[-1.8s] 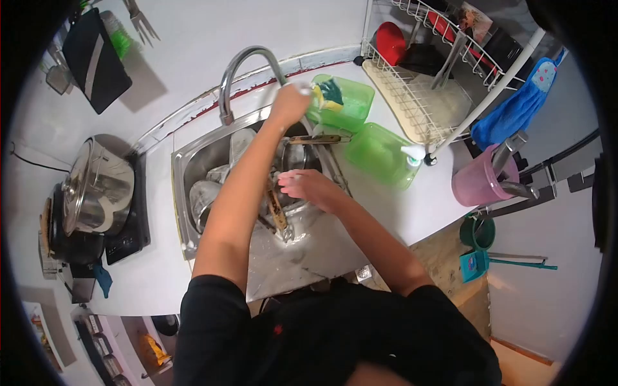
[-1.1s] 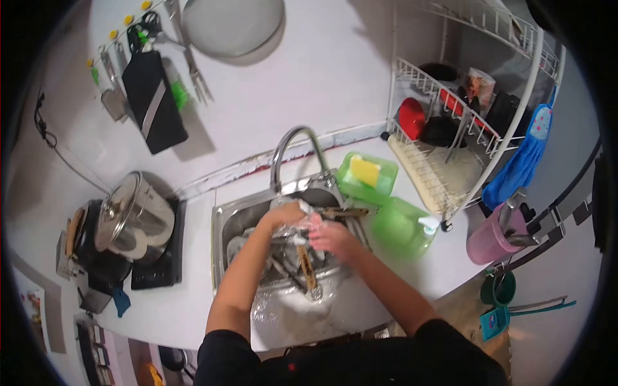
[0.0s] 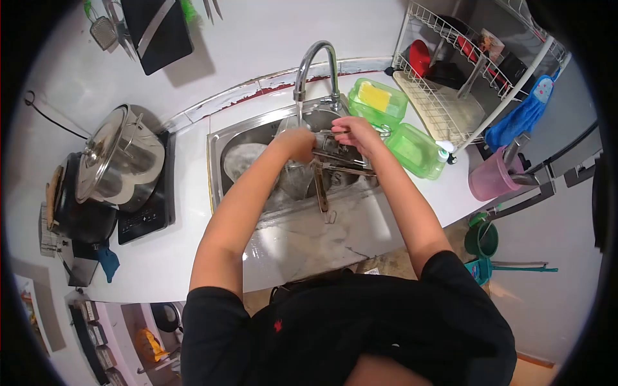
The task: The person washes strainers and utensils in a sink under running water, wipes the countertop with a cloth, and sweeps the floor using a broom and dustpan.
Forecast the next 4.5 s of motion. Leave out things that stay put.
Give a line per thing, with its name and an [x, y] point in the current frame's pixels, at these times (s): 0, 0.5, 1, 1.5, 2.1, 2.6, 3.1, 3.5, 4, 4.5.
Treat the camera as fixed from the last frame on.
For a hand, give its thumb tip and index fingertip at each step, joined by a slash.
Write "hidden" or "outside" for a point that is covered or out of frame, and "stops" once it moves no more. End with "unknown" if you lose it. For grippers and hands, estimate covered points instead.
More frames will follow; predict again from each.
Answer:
mesh noodle strainer with dark-edged wooden handle: [295, 174] [258, 161] [328, 129] [308, 124] [311, 128] [276, 142] [317, 135] [300, 128] [312, 123] [290, 121]
left hand: [306, 156]/[307, 150] [255, 93]/[246, 109] [317, 101]/[316, 102] [300, 112]/[301, 121] [312, 120]/[315, 118] [264, 122]/[268, 116] [323, 115]/[328, 118] [293, 105]/[303, 104] [306, 101]/[312, 104] [279, 100]/[291, 101]
right hand: [342, 122]/[334, 124] [305, 118]/[300, 123] [351, 127]/[348, 122] [306, 129]/[306, 112] [324, 122]/[328, 110] [279, 121]/[283, 118] [326, 115]/[325, 110] [312, 108]/[308, 103] [334, 101]/[321, 105] [304, 107]/[301, 98]

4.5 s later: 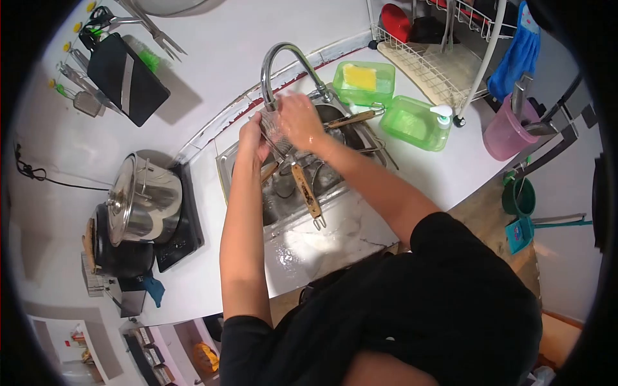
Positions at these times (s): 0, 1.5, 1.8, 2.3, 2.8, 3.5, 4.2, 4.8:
mesh noodle strainer with dark-edged wooden handle: [275, 130] [298, 144] [306, 152] [314, 155] [315, 161] [316, 154] [296, 140] [225, 197]
left hand: [258, 114]/[270, 111] [314, 160]/[320, 148] [309, 182]/[324, 168] [295, 113]/[302, 113] [270, 123]/[275, 118] [309, 143]/[300, 147] [274, 140]/[274, 146] [210, 202]/[216, 202]
right hand: [279, 115]/[277, 106] [263, 122]/[261, 122] [260, 128]/[261, 123] [291, 108]/[301, 104] [281, 125]/[290, 118] [274, 111]/[282, 108] [270, 114]/[272, 117] [271, 118]/[271, 123]

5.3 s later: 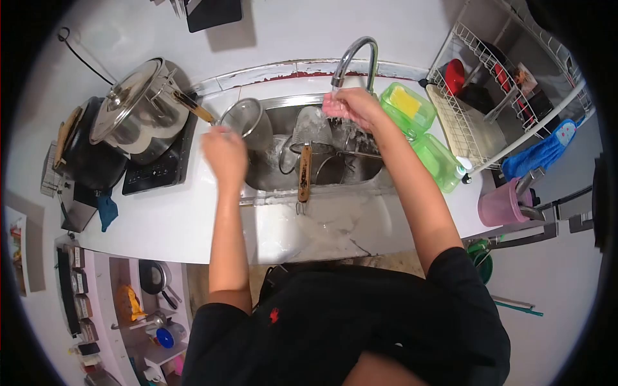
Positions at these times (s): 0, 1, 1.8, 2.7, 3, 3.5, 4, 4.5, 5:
mesh noodle strainer with wooden handle: [311, 135] [326, 145] [320, 130] [324, 119] [323, 126] [318, 138] [337, 140] [301, 149] [337, 121]
left hand: [233, 130]/[223, 130] [300, 153]/[294, 177] [296, 143]/[306, 160] [302, 127]/[306, 150] [294, 134]/[294, 160] [289, 133]/[296, 147] [316, 122]/[323, 130] [266, 163]/[269, 177] [316, 150]/[309, 169]
right hand: [333, 93]/[327, 98] [329, 113]/[330, 117] [319, 92]/[316, 96] [309, 104]/[330, 89] [320, 94]/[323, 96] [317, 108]/[317, 113] [328, 88]/[320, 96] [324, 90]/[323, 100] [311, 128]/[309, 119]

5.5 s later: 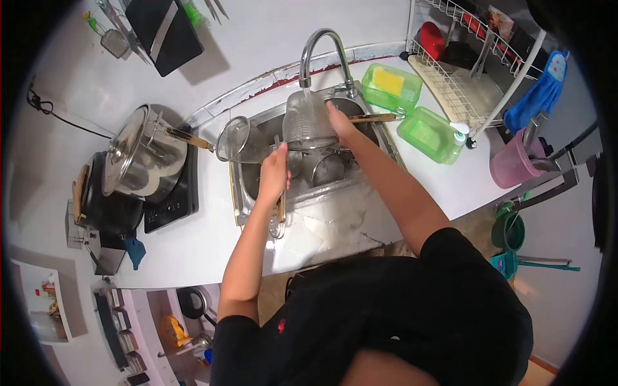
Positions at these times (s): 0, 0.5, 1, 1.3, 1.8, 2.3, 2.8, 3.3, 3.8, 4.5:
mesh noodle strainer with wooden handle: [309, 124] [318, 139] [276, 122] [206, 116] [227, 132] [226, 136] stops
mesh noodle strainer with wooden handle: [343, 124] [343, 124] [343, 124] [343, 124] [343, 124] [332, 138] [318, 163] [300, 136] [297, 136] [309, 128]
left hand: [286, 145]/[287, 166] [311, 117]/[319, 117] [215, 81]/[228, 78] [136, 100]/[142, 92] [180, 135]/[184, 132] [331, 111]/[324, 116] [329, 157]/[328, 161] [284, 166]/[289, 175] [285, 176]/[292, 185] [279, 147]/[291, 150]
right hand: [318, 102]/[311, 109] [301, 97]/[300, 103] [313, 107]/[315, 111] [298, 115]/[301, 125] [330, 99]/[336, 102] [363, 143]/[361, 134] [316, 141]/[317, 146] [291, 113]/[293, 112] [302, 99]/[305, 103] [295, 92]/[294, 98]

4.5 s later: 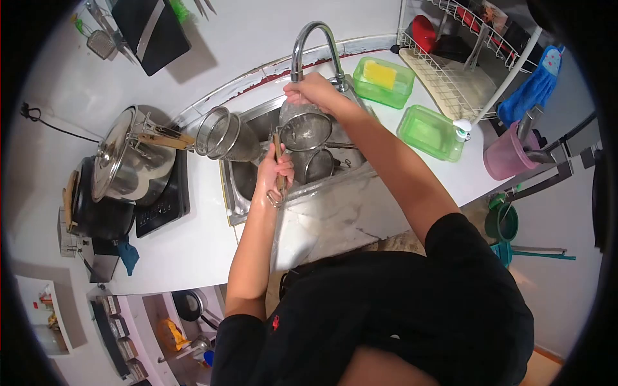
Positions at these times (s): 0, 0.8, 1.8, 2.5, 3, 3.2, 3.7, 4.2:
mesh noodle strainer with wooden handle: [305, 124] [299, 135] [291, 129] [264, 99] [197, 114] [198, 126] [289, 136] [255, 105]
left hand: [271, 144]/[283, 147] [267, 150]/[279, 157] [283, 168]/[277, 165] [241, 130]/[244, 130] [144, 127]/[146, 115] [140, 128]/[157, 115] [257, 132]/[265, 126] [213, 118]/[226, 106]
right hand: [286, 87]/[285, 93] [294, 99]/[298, 106] [302, 84]/[290, 91] [294, 116]/[288, 121] [284, 108]/[281, 116] [292, 103]/[288, 112] [314, 85]/[312, 94] [319, 83]/[317, 85]

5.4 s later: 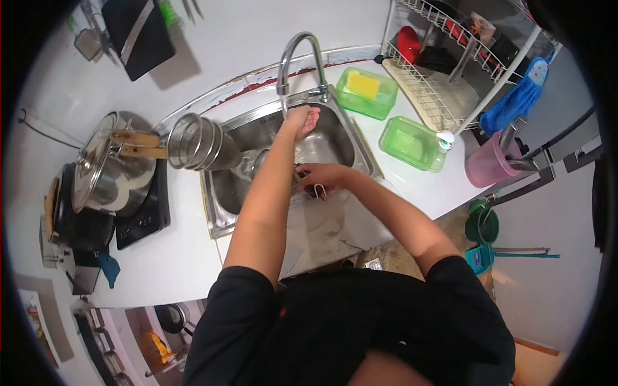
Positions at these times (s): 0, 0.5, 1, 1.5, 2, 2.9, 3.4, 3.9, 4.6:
mesh noodle strainer with dark wooden handle: [299, 174] [307, 132] [294, 127] [293, 144] [282, 138] [278, 133] [188, 98] [171, 136] [172, 142]
left hand: [312, 108]/[319, 110] [290, 130]/[290, 150] [268, 153]/[276, 172] [263, 155]/[266, 181] [251, 153]/[261, 172] [244, 144]/[255, 149] [131, 113]/[139, 89] [113, 124]/[114, 118] [146, 143]/[136, 134]
right hand: [299, 189]/[296, 181] [286, 163]/[298, 151] [270, 142]/[262, 139] [279, 121]/[284, 120] [288, 121]/[295, 119] [274, 101]/[270, 109] [271, 124]/[274, 137] [270, 122]/[272, 133] [315, 179]/[318, 178]

